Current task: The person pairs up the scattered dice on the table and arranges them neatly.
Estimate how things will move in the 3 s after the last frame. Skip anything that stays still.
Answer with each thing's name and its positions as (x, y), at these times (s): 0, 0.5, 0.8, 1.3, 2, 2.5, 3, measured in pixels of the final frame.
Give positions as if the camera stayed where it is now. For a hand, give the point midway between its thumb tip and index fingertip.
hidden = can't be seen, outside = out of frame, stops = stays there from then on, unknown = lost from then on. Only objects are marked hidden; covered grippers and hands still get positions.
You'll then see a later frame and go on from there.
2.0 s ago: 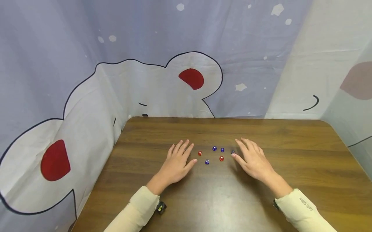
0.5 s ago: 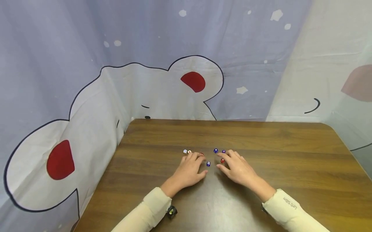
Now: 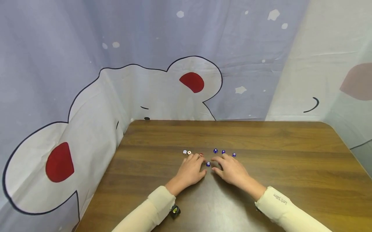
blue die: (208, 164) (208, 164) (209, 165) (209, 169) (208, 175) (206, 179) (205, 184)
left hand: (204, 165) (205, 164) (205, 165) (204, 168) (203, 174) (202, 179) (200, 183)
right hand: (210, 164) (209, 164) (208, 165) (207, 168) (206, 174) (205, 179) (203, 183)

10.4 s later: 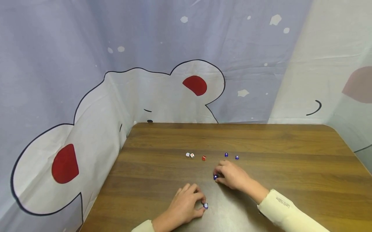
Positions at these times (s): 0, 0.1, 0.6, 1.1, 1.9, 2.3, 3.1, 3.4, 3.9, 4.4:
blue die: (206, 206) (206, 206) (205, 206) (206, 206) (209, 204) (210, 202) (213, 200) stops
blue die: (215, 177) (216, 179) (219, 185) (220, 187) (220, 194) (220, 196) (220, 198) stops
left hand: (202, 206) (202, 206) (202, 206) (203, 206) (205, 204) (206, 202) (209, 200) stops
right hand: (213, 177) (214, 179) (217, 185) (218, 187) (219, 192) (219, 194) (219, 196) stops

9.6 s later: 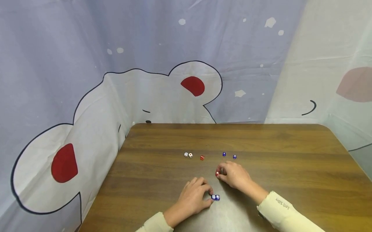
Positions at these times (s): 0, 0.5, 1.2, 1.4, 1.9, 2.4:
red die: (217, 173) (216, 176) (216, 182) stops
left hand: (210, 197) (210, 197) (206, 191) (204, 185) (200, 168) (198, 157)
right hand: (215, 174) (214, 177) (214, 182) stops

